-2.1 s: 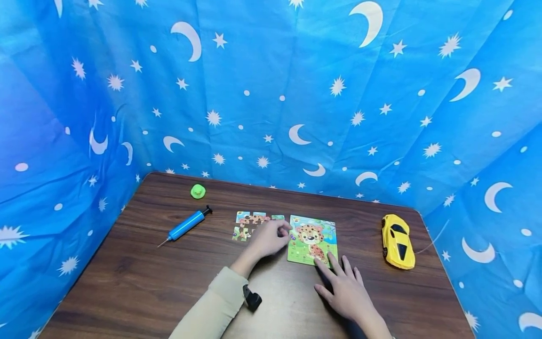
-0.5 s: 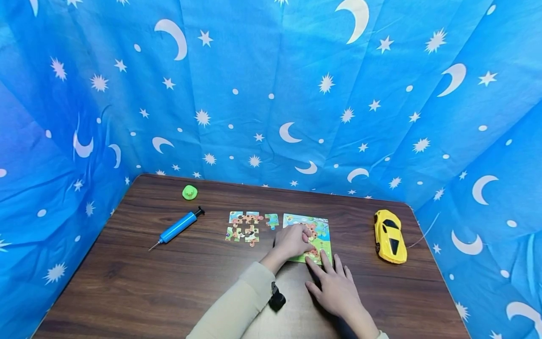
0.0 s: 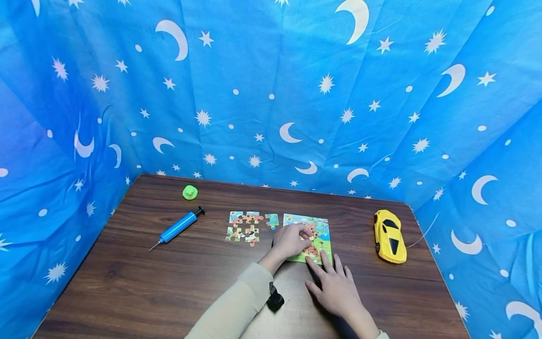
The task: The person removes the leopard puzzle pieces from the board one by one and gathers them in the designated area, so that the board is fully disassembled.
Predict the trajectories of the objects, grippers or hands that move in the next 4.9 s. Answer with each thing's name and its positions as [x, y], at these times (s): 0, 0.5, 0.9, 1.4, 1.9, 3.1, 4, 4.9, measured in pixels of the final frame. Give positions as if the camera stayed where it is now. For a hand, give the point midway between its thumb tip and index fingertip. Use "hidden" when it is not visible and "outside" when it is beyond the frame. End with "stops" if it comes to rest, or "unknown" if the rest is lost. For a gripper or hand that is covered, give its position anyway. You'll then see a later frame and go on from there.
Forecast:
green and blue jigsaw edge piece: [320, 237] [320, 238] [319, 238] [306, 236] [277, 236] [271, 239] hidden hidden
left hand: [315, 238] [315, 236] [316, 236] [304, 233] [274, 233] [270, 232] [291, 249] [293, 247]

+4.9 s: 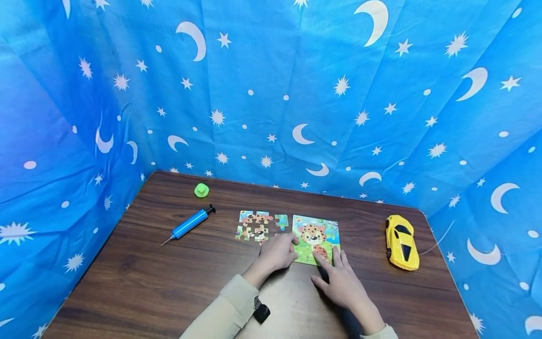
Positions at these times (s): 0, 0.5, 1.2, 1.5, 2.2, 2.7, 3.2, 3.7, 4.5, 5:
green jigsaw corner piece: [301, 252] [302, 252] [303, 250] [291, 250] [239, 251] stops
left hand: [302, 248] [302, 248] [304, 243] [292, 242] [240, 242] [241, 241] [241, 240] [244, 238] [291, 244] [311, 251]

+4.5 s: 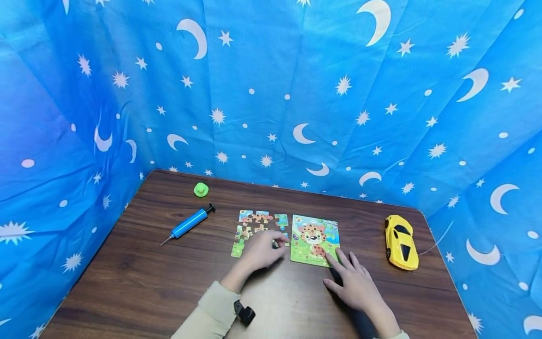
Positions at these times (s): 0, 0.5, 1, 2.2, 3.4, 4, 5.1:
jigsaw piece with leopard body: [317, 254] [317, 254] [317, 254] [316, 252] [295, 253] [264, 252] [263, 255]
left hand: [291, 244] [311, 251] [313, 252] [314, 251] [290, 246] [261, 247] [264, 247]

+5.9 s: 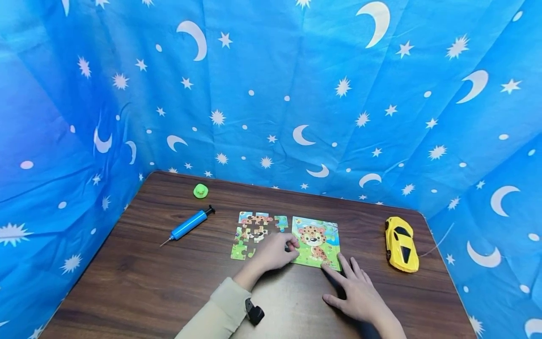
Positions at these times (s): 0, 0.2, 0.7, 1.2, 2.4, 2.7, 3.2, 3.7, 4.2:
green jigsaw corner piece with leopard tail: [332, 260] [332, 260] [332, 260] [332, 260] [332, 259] [332, 259] [332, 258] [317, 253] hidden
left hand: [301, 250] [311, 251] [322, 253] [325, 255] [330, 254] [330, 252] [331, 251] [317, 246] unknown

